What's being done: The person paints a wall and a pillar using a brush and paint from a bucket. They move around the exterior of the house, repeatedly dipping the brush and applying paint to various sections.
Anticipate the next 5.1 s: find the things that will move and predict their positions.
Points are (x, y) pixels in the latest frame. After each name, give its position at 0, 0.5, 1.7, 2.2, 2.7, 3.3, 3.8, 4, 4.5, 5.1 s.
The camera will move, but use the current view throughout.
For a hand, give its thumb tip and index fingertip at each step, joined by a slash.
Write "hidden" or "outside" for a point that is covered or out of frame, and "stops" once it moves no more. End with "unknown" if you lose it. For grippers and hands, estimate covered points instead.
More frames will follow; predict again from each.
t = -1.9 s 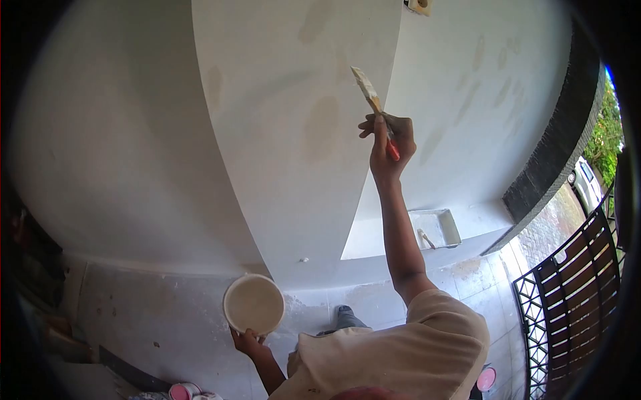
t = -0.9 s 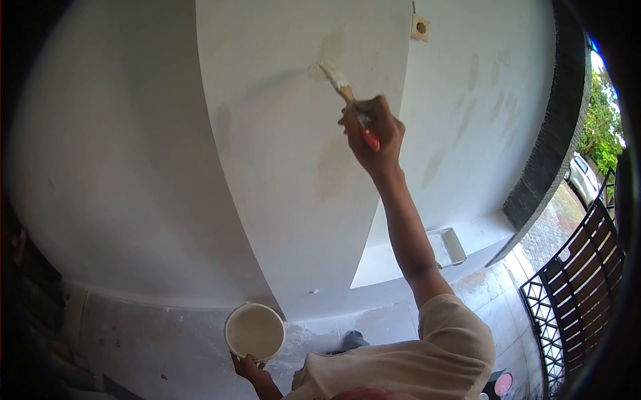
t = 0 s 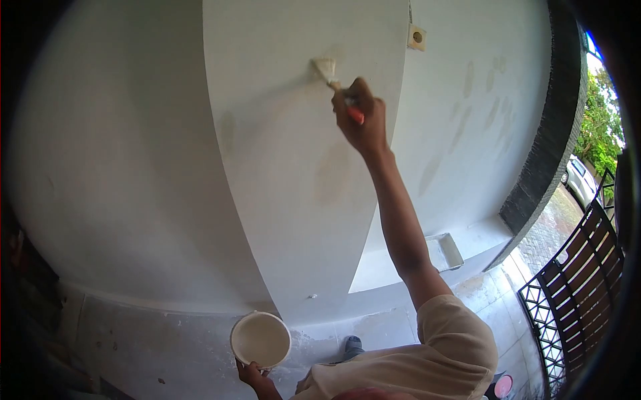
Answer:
paintbrush with red-tipped handle: (335, 87) (350, 119) (333, 69) (323, 88) (328, 103) (346, 56) (327, 97) (287, 206) (225, 148) (215, 204)
white paint bucket: (260, 340) (262, 349) (268, 358) (270, 359) (263, 361) (268, 366) (266, 375) (251, 366) (209, 322) (193, 309)
left hand: (258, 366)/(238, 353) (260, 374)/(239, 363) (268, 384)/(246, 371) (270, 385)/(248, 372) (267, 386)/(244, 376) (275, 391)/(252, 382) (273, 399)/(250, 388) (257, 391)/(237, 382) (208, 346)/(193, 336) (187, 331)/(180, 316)
right hand: (337, 92)/(348, 100) (353, 116)/(366, 121) (331, 75)/(349, 72) (318, 96)/(330, 94) (331, 104)/(341, 104) (342, 60)/(356, 57) (326, 101)/(335, 108) (289, 207)/(300, 213) (228, 154)/(235, 163) (216, 195)/(222, 203)

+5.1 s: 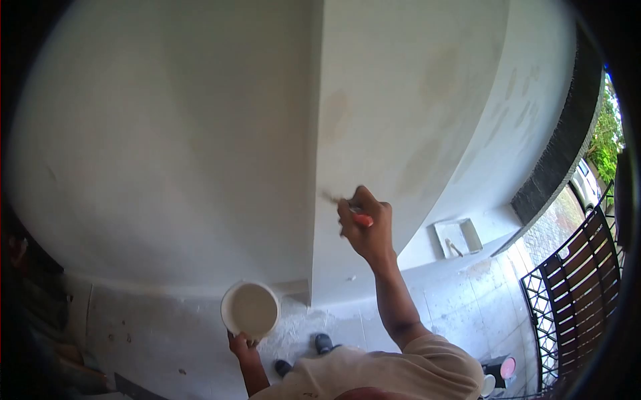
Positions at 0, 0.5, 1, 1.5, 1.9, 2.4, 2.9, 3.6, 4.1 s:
paintbrush with red-tipped handle: (344, 205) (204, 322) (190, 315) (199, 305) (208, 299) (250, 291) (361, 173) (340, 170) (366, 155)
white paint bucket: (250, 310) (204, 310) (200, 315) (209, 312) (217, 309) (223, 304) (221, 306) (231, 291) (238, 286)
left hand: (248, 336)/(233, 319) (207, 342)/(188, 324) (202, 347)/(185, 329) (205, 342)/(191, 323) (213, 337)/(199, 318) (212, 329)/(201, 315) (210, 331)/(203, 314) (222, 317)/(210, 300) (231, 315)/(218, 296)
right hand: (344, 195)/(354, 205) (210, 325)/(209, 322) (188, 317)/(189, 312) (197, 307)/(202, 304) (207, 300)/(209, 301) (265, 293)/(258, 296) (370, 188)/(372, 183) (341, 184)/(349, 187) (371, 169)/(378, 173)

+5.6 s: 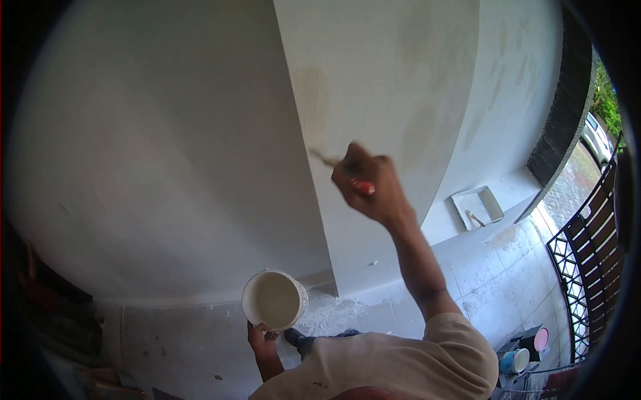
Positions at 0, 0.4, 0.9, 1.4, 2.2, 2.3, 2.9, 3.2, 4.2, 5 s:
paintbrush with red-tipped handle: (337, 166) (337, 167) (329, 119) (316, 157) (318, 243) (318, 249) (319, 276) (319, 295) (180, 310) (169, 332)
white paint bucket: (273, 300) (278, 308) (279, 312) (266, 343) (245, 392) (245, 381) (240, 307) (233, 320) (187, 341) (192, 338)
left hand: (267, 328)/(254, 311) (271, 335)/(258, 318) (272, 340)/(258, 321) (262, 372)/(248, 352) outside (245, 397)/(232, 386) (234, 335)/(228, 319) (220, 342)/(213, 326) (184, 357)/(176, 347) (182, 349)/(177, 337)
right hand: (337, 170)/(351, 170) (340, 181)/(354, 177) (334, 143)/(345, 145) (314, 157)/(327, 158) (382, 366)/(388, 363) (377, 362)/(382, 361) (321, 269)/(327, 276) (318, 290)/(321, 295) (180, 308)/(183, 309) (170, 331)/(174, 331)

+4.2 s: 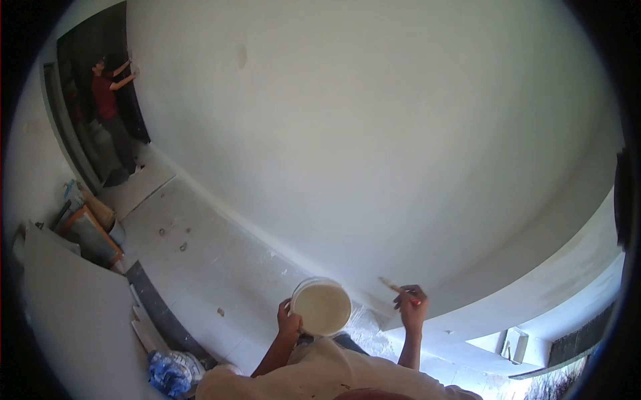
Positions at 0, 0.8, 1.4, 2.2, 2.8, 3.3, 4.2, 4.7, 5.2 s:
paintbrush with red-tipped handle: (398, 290) (364, 303) (363, 324) (271, 273) (233, 226) (237, 163) (225, 74) (231, 69) (224, 78)
white paint bucket: (320, 306) (331, 306) (342, 323) (280, 286) (236, 239) (224, 185) (201, 162) (197, 173) (201, 166)
left hand: (301, 319)/(292, 300) (308, 310)/(306, 293) (318, 324)/(317, 315) (257, 290)/(253, 282) (217, 246)/(212, 238) (206, 193)/(204, 190) (185, 166)/(188, 164) (182, 176)/(185, 174) (187, 167)/(190, 165)
right hand: (404, 290)/(402, 291) (372, 305)/(370, 305) (369, 323)/(365, 320) (270, 274)/(272, 276) (230, 229)/(232, 229) (248, 162)/(243, 165) (229, 73)/(229, 74) (229, 76)/(229, 71) (223, 84)/(222, 79)

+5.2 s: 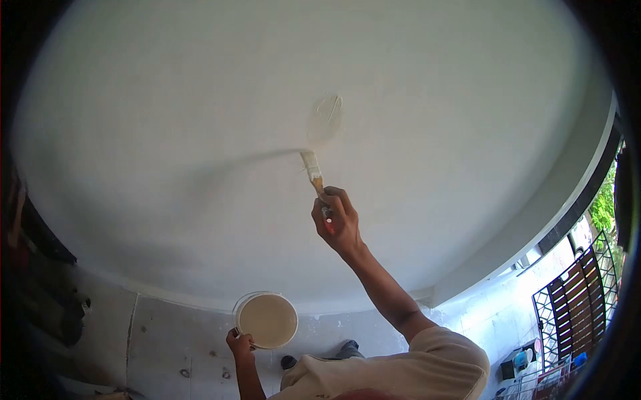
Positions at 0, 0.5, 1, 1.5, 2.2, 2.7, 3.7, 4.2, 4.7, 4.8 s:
paintbrush with red-tipped handle: (319, 185) (327, 167) (334, 140) (329, 181) (322, 178) (373, 310) (515, 335) (513, 294) (527, 295) (530, 295)
white paint bucket: (266, 320) (268, 330) (269, 332) (270, 338) (281, 341) (293, 344) (461, 323) (477, 306) (518, 303) (524, 304)
left hand: (251, 338)/(242, 329) (252, 346)/(244, 338) (252, 349)/(243, 340) (254, 356)/(244, 347) (264, 358)/(254, 349) (274, 358)/(268, 347) (451, 329)/(446, 322) (469, 301)/(467, 295) (516, 295)/(513, 291) (521, 297)/(519, 293)
right hand: (318, 199)/(323, 192) (325, 185)/(331, 179) (328, 162)/(337, 156) (327, 195)/(335, 193) (320, 195)/(328, 191) (371, 313)/(373, 312) (520, 338)/(517, 341) (514, 295)/(512, 296) (516, 298)/(515, 299) (522, 299)/(521, 300)

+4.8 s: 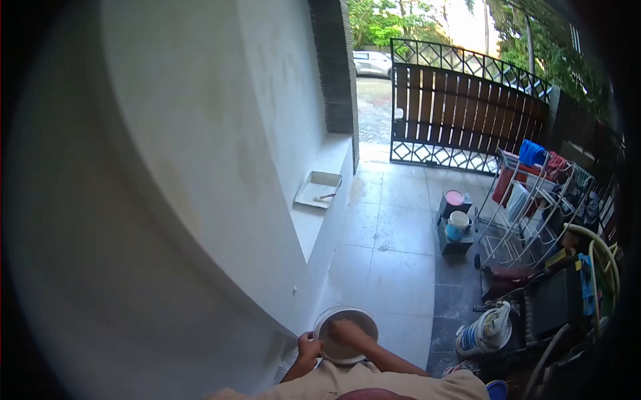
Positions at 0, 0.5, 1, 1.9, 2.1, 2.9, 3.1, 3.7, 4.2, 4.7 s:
paintbrush with red-tipped handle: (330, 335) (370, 258) (370, 178) (381, 164) (384, 163) (342, 136) (332, 132) (293, 41) (258, 25) (265, 20)
white paint bucket: (346, 335) (378, 265) (358, 205) (366, 183) (368, 186) (334, 157) (324, 155) (297, 192) (284, 203) (286, 212)
left hand: (323, 344)/(316, 333) (359, 268)/(356, 264) (346, 211)/(339, 211) (369, 192)/(364, 193) (370, 194)/(365, 196) (338, 167)/(335, 167) (328, 163)/(322, 164) (302, 201)/(300, 203) (287, 213)/(287, 214) (290, 223)/(290, 225)
right hand: (331, 336)/(333, 332) (368, 260)/(371, 259) (371, 177)/(371, 180) (384, 157)/(382, 164) (387, 159)/(386, 163) (347, 132)/(349, 134) (336, 129)/(339, 130) (298, 41)/(297, 44) (259, 26)/(260, 28) (266, 21)/(266, 23)

